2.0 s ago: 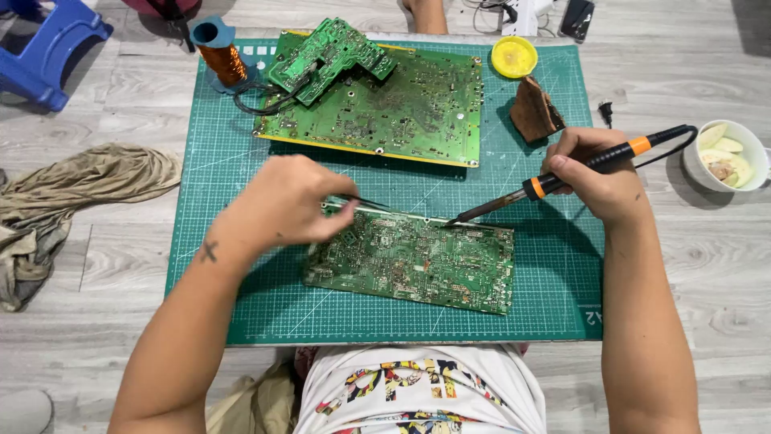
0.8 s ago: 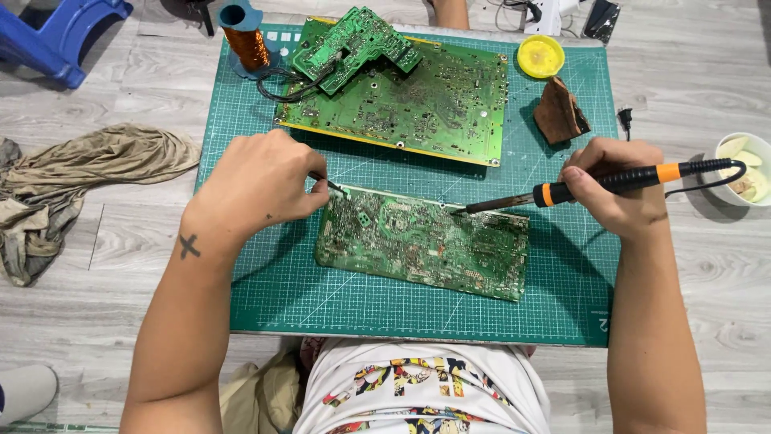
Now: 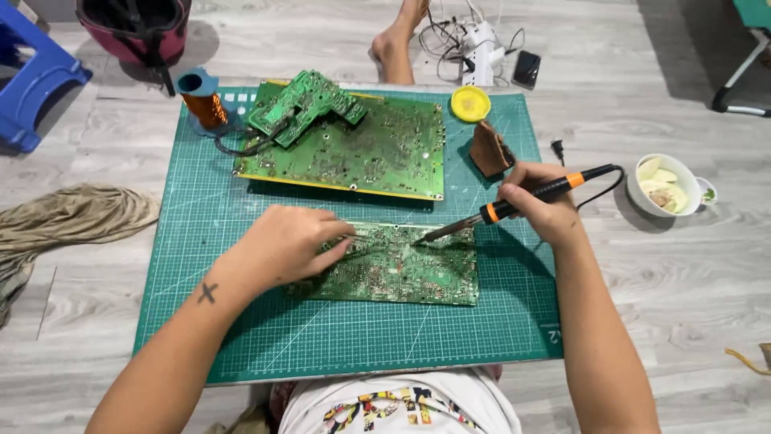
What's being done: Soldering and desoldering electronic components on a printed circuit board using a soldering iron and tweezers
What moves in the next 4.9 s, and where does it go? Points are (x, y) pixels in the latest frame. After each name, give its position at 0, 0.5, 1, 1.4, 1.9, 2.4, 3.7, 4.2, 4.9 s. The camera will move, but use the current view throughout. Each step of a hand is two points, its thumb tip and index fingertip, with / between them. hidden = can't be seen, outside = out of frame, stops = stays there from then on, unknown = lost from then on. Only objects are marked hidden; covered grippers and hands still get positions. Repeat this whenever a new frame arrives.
black tweezers: (357, 237) (369, 246) (368, 247) (370, 248) (372, 246) (376, 251) (376, 247) (373, 245) (370, 245)
left hand: (347, 241)/(348, 235) (357, 242)/(357, 240) (361, 247)/(358, 243) (364, 247)/(359, 243) (367, 246)/(366, 239) (372, 249)/(363, 249) (367, 244)/(367, 238) stops
right hand: (503, 185)/(510, 199) (497, 188)/(504, 202) (497, 187)/(501, 200) (498, 190)/(500, 202) (498, 193)/(502, 202) (503, 187)/(507, 199) (501, 187)/(504, 200) (496, 188)/(498, 198) (491, 193)/(491, 203)

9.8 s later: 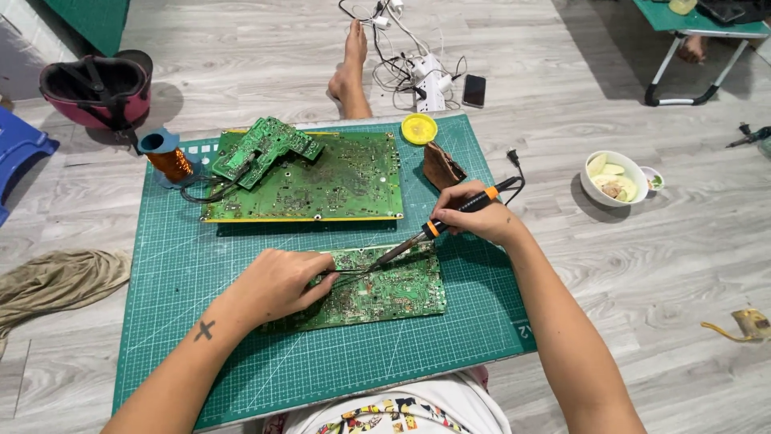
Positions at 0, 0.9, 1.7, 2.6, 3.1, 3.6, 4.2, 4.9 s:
left hand: (333, 275)/(332, 271) (329, 273)/(329, 270) (329, 273)/(330, 268) (329, 274)/(334, 263) (326, 270)/(330, 260) (327, 266)/(331, 252) (324, 265)/(326, 255) (327, 266)/(327, 257)
right hand: (435, 215)/(436, 216) (436, 213)/(437, 217) (438, 214)/(436, 217) (437, 211)/(439, 215) (439, 201)/(442, 204) (446, 201)/(447, 204) (444, 201)/(442, 203) (442, 203)/(441, 207)

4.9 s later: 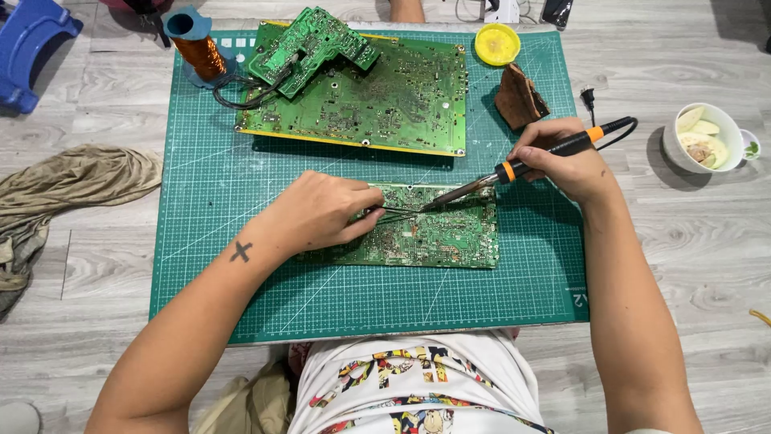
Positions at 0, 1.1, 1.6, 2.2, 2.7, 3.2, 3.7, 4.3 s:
black and orange soldering iron: (528, 164) (531, 164) (528, 165) (531, 164) (530, 164) (528, 165) (522, 167) (550, 160)
right hand: (519, 151)/(515, 156) (523, 149)/(521, 152) (520, 153)/(517, 154) (523, 155)/(519, 154) (525, 152)/(520, 156) (522, 152)/(517, 157) (517, 155)/(513, 158) (545, 150)/(537, 148)

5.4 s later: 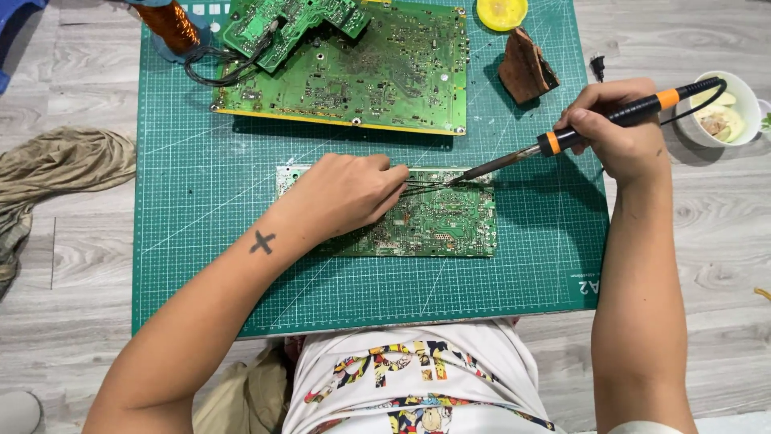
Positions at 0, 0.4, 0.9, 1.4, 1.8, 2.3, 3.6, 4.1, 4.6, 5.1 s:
black and orange soldering iron: (579, 133) (581, 133) (582, 133) (582, 135) (580, 136) (570, 136) (552, 146) (548, 150) (544, 150) (538, 153)
black tweezers: (417, 184) (417, 185) (416, 186) (418, 186) (417, 187) (409, 190) (375, 207) (386, 210) (374, 208) (373, 209)
left hand: (397, 182)/(381, 180) (399, 183)/(382, 181) (396, 185)/(381, 182) (399, 185)/(383, 183) (398, 186)/(382, 184) (388, 190)/(376, 185) (360, 208)/(354, 204) (371, 209)/(361, 206) (353, 211)/(347, 203) (352, 211)/(342, 208)
right hand: (575, 119)/(567, 123) (577, 118)/(568, 120) (579, 116)/(571, 119) (579, 118)/(569, 123) (576, 120)/(569, 123) (564, 123)/(556, 125) (548, 137)/(536, 135) (536, 139)/(529, 137) (533, 141)/(525, 141) (526, 142)/(520, 143)

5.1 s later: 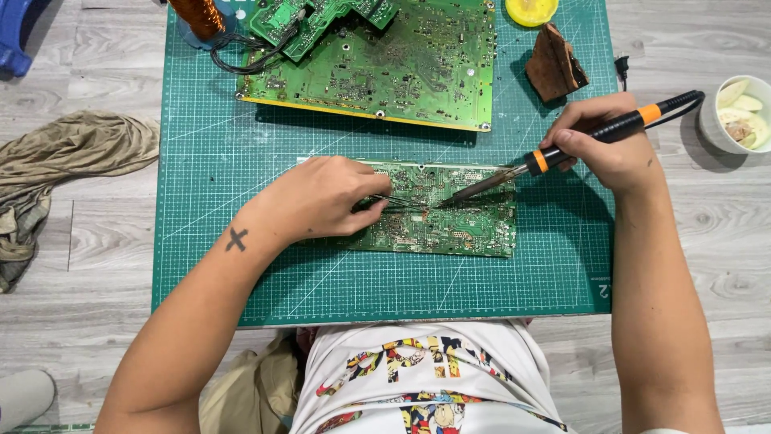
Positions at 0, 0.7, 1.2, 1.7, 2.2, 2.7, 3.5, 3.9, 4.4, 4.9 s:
black and orange soldering iron: (566, 151) (560, 151) (566, 148) (541, 145) (541, 147) (539, 146) (529, 152) (526, 155) (526, 157) (563, 138)
black tweezers: (396, 201) (389, 199) (363, 177) (355, 172) (365, 179) (364, 179) (348, 172) (352, 177) (352, 180) (328, 138)
left hand: (375, 202)/(365, 198) (368, 199)/(353, 198) (358, 180)/(351, 181) (335, 173)/(333, 170) (344, 180)/(342, 180) (342, 179)/(347, 175) (327, 177)/(331, 168) (331, 180)/(336, 170) (332, 184)/(339, 174) (312, 146)/(311, 135)
right hand: (555, 139)/(548, 140) (554, 140)/(542, 139) (560, 135)/(553, 136) (536, 134)/(525, 135) (534, 139)/(526, 137) (531, 140)/(522, 137) (519, 146)/(511, 145) (514, 153)/(508, 148) (514, 154)/(506, 147) (562, 125)/(554, 127)

